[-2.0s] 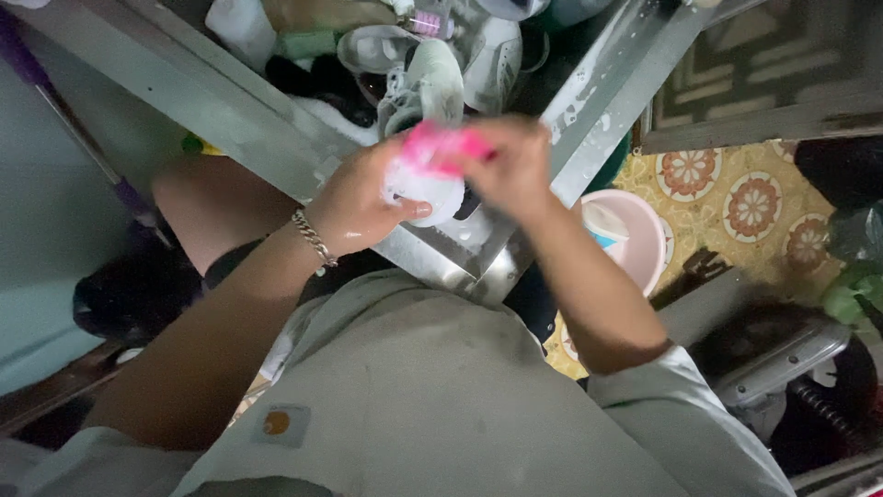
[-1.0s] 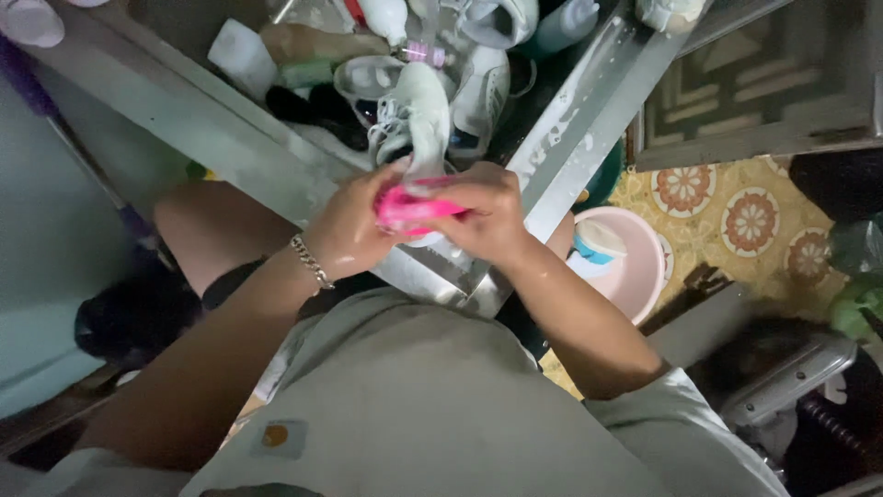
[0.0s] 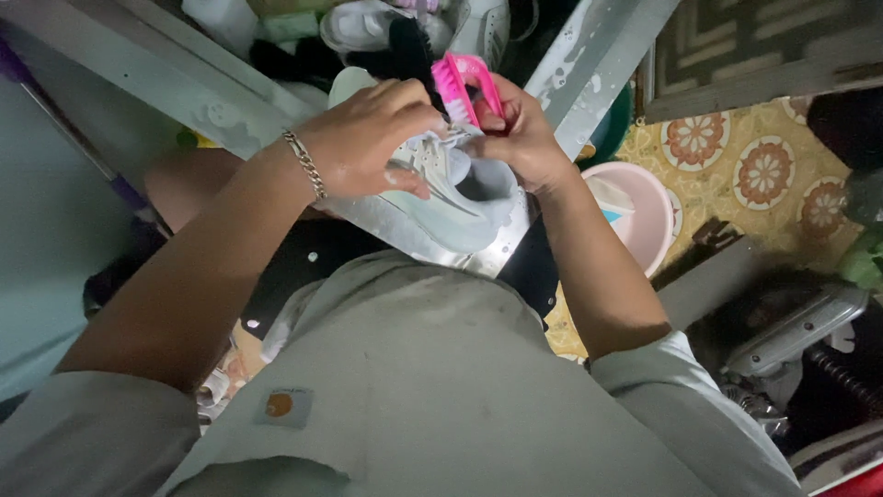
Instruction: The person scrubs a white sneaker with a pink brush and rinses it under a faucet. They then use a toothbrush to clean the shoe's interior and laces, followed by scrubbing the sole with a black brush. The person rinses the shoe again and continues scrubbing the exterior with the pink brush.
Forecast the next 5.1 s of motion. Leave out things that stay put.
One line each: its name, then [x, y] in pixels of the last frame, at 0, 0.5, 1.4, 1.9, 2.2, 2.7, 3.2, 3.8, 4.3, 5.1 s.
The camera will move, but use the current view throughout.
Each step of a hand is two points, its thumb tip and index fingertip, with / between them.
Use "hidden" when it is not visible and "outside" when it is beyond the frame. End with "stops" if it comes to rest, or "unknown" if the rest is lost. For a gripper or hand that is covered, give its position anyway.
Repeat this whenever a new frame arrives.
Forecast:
white mesh sneaker with grey stripes: [425, 173] [409, 160] [410, 156] [411, 157] [412, 151] [406, 162] [401, 165] [401, 167] [401, 170] [394, 173]
pink scrub brush: [465, 91] [557, 80] [480, 131] [477, 147] [509, 127] [490, 62] [473, 63] [481, 61] [467, 62] [442, 81]
left hand: [423, 197]/[440, 134] [423, 165]/[410, 134] [433, 165]/[419, 161] [435, 167]/[425, 165] [443, 155]/[425, 159] [413, 102]/[401, 132] [406, 88]/[403, 86] [407, 90]/[406, 87] [410, 94]/[399, 91] [410, 101]/[402, 94]
right hand: [464, 150]/[455, 87] [559, 82]/[569, 35] [474, 129]/[482, 130] [475, 141]/[484, 141] [509, 131]/[523, 136] [490, 79]/[495, 60] [443, 100]/[462, 89] [465, 76]/[467, 93] [440, 82]/[440, 98] [413, 115]/[428, 117]

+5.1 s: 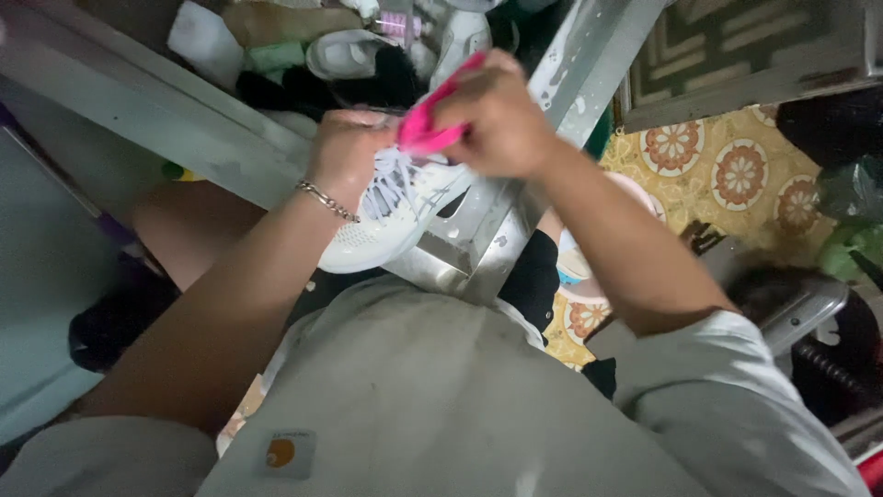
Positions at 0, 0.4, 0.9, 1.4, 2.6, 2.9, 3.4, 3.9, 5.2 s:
white mesh sneaker with grey stripes: [392, 200] [400, 194] [402, 192] [403, 194] [407, 188] [393, 103] [414, 61] [401, 73] [297, 6]
pink scrub brush: [439, 113] [470, 89] [469, 94] [458, 96] [534, 100] [547, 130] [542, 127] [545, 118] [408, 3]
left hand: [406, 130]/[397, 123] [407, 123]/[397, 122] [407, 124]/[397, 122] [408, 128]/[399, 122] [387, 136]/[395, 154] [368, 44]/[383, 72] [377, 5]/[356, 24] [375, 7]/[358, 36] [335, 37]/outside
right hand: [411, 146]/[427, 148] [443, 108]/[459, 113] [445, 121]/[472, 112] [440, 106]/[434, 115] [513, 110]/[538, 119] [519, 138]/[541, 165] [516, 130]/[541, 160] [520, 123]/[545, 152] [386, 26]/[382, 52]

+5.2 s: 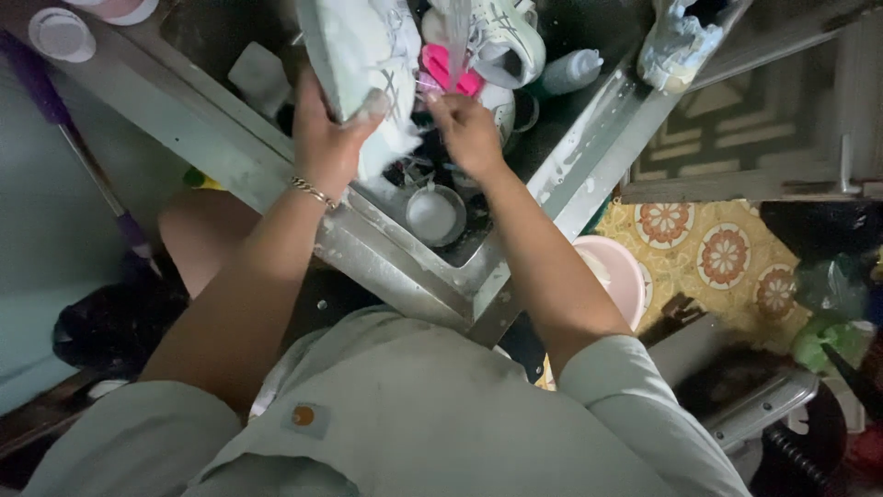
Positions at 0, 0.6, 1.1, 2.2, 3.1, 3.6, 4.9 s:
white mesh sneaker with grey stripes: [359, 72] [318, 28] [328, 63] [356, 62] [384, 76] [392, 80] [383, 85]
blue and pink toothbrush: hidden hidden [375, 11] outside [379, 64] [457, 157] [431, 191]
left hand: [387, 102]/[340, 53] [359, 68]/[277, 34] [310, 43]/[337, 60] [314, 62]/[357, 48] [342, 61]/[375, 63] [351, 79]/[357, 59] [328, 77]/[341, 59]
right hand: [430, 95]/[420, 113] [452, 174]/[456, 150] [415, 40]/[410, 13] outside [500, 177]/[483, 181] [489, 167]/[475, 170] [458, 212]/[452, 203]

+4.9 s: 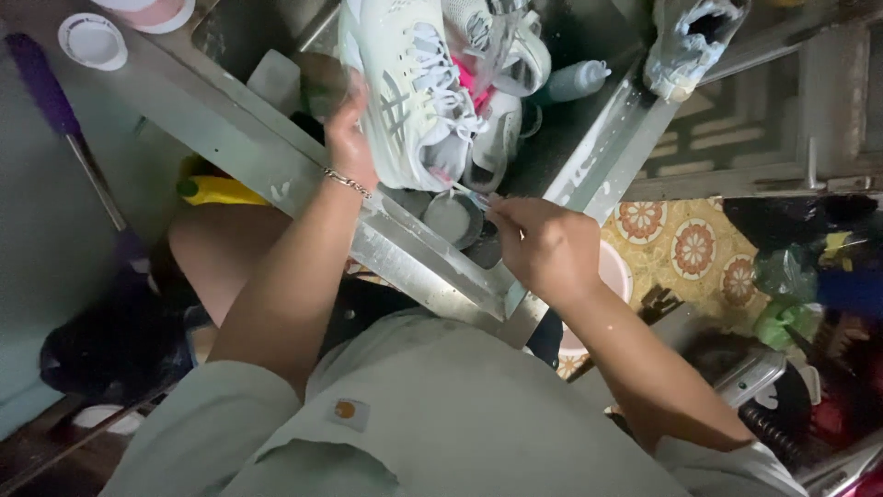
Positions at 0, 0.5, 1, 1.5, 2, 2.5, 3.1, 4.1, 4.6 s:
white mesh sneaker with grey stripes: [407, 90] [401, 91] [408, 91] [408, 92] [403, 83] [384, 59] [350, 104] [379, 68] [403, 81]
blue and pink toothbrush: [472, 195] [457, 184] [473, 184] [476, 137] [503, 111] [483, 66] hidden [484, 99] [468, 108]
left hand: [356, 82]/[361, 64] [351, 84]/[357, 51] [353, 79]/[370, 52] [356, 81]/[369, 57] [353, 78]/[368, 57] [343, 58]/[367, 45] [338, 68]/[368, 65] [342, 51]/[367, 43] [351, 59]/[364, 47]
right hand: [499, 214]/[493, 205] [475, 202]/[471, 191] [514, 192]/[497, 199] [509, 166]/[505, 168] [526, 146]/[531, 139] [506, 98]/[507, 102] outside [519, 110]/[512, 99] [499, 137]/[496, 131]

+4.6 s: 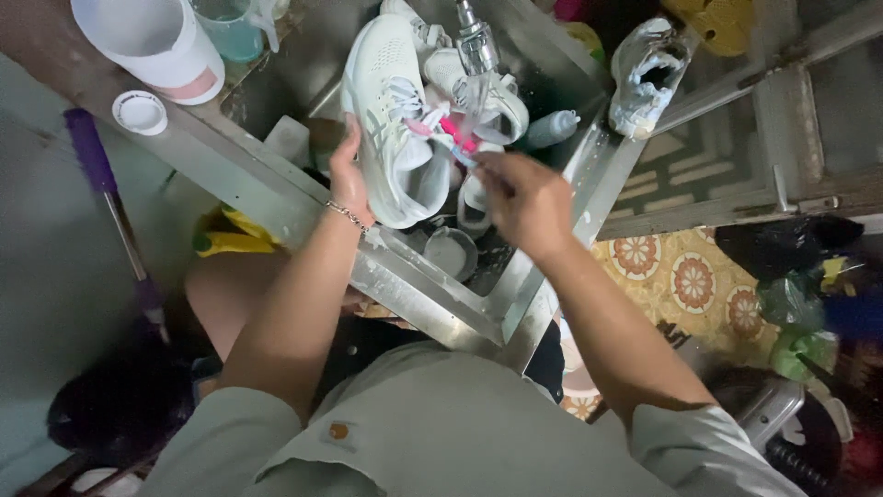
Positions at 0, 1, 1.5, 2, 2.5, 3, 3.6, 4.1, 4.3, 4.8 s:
white mesh sneaker with grey stripes: [395, 121] [369, 122] [388, 98] [396, 44] [366, 98] stops
blue and pink toothbrush: [453, 146] [528, 201] [504, 229] [513, 219] [519, 213] [519, 208] [527, 199] [528, 200] [530, 199] [564, 190]
white sneaker with velcro strap: [411, 23] [411, 23] [411, 23] [411, 23] [411, 23] [411, 23] [413, 26] [407, 12] [439, 101] [478, 166]
left hand: [353, 115]/[364, 107] [337, 108]/[351, 117] [376, 79]/[367, 92] [381, 21]/[377, 37] outside [383, 39]/[375, 50] [425, 58]/[425, 57] [396, 48]/[403, 47] [425, 115]/[435, 109] [479, 201]/[477, 195]
right hand: [481, 169]/[477, 164] [539, 223]/[538, 207] [531, 244]/[521, 238] [539, 235]/[528, 225] [543, 231]/[533, 219] [544, 226]/[534, 214] [549, 221]/[541, 207] [554, 216]/[544, 207] [549, 216]/[545, 207] [528, 211]/[512, 206]

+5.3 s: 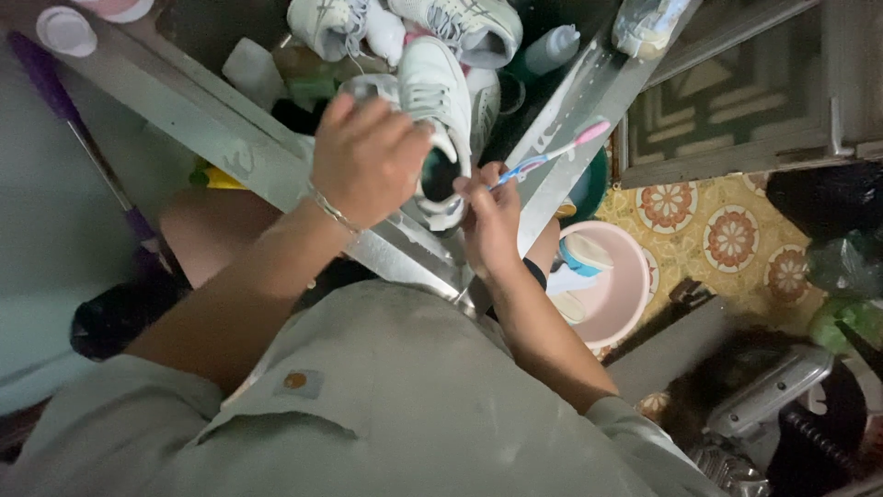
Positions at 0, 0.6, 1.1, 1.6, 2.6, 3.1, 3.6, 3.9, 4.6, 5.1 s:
blue and pink toothbrush: [535, 160] [545, 190] [509, 195] [472, 112] [432, 164] [443, 92] [417, 83] stops
white sneaker with velcro strap: [435, 124] [456, 107] [431, 101] [353, 148] [368, 151] [351, 134] [374, 117] [290, 94] [283, 45] [294, 41]
black brush: [387, 148] [387, 148] [387, 148] [387, 148] [387, 148] [387, 148] [387, 148] [387, 148] [391, 143] [413, 177]
left hand: [422, 132]/[433, 130] [411, 157]/[375, 145] [382, 116]/[431, 119] [328, 159]/[333, 164] [364, 179]/[356, 168] [333, 163]/[337, 182] [279, 165]/[307, 149] [254, 101]/[308, 89] [252, 51]/[284, 33] [255, 43]/[293, 21]
right hand: [463, 182]/[490, 183] [454, 202]/[498, 200] [417, 204]/[467, 197] [470, 138]/[460, 143] [424, 180]/[427, 183] [428, 144]/[457, 91] [405, 180]/[384, 176] [414, 112]/[399, 85] [403, 164]/[402, 163] [450, 189]/[424, 172]

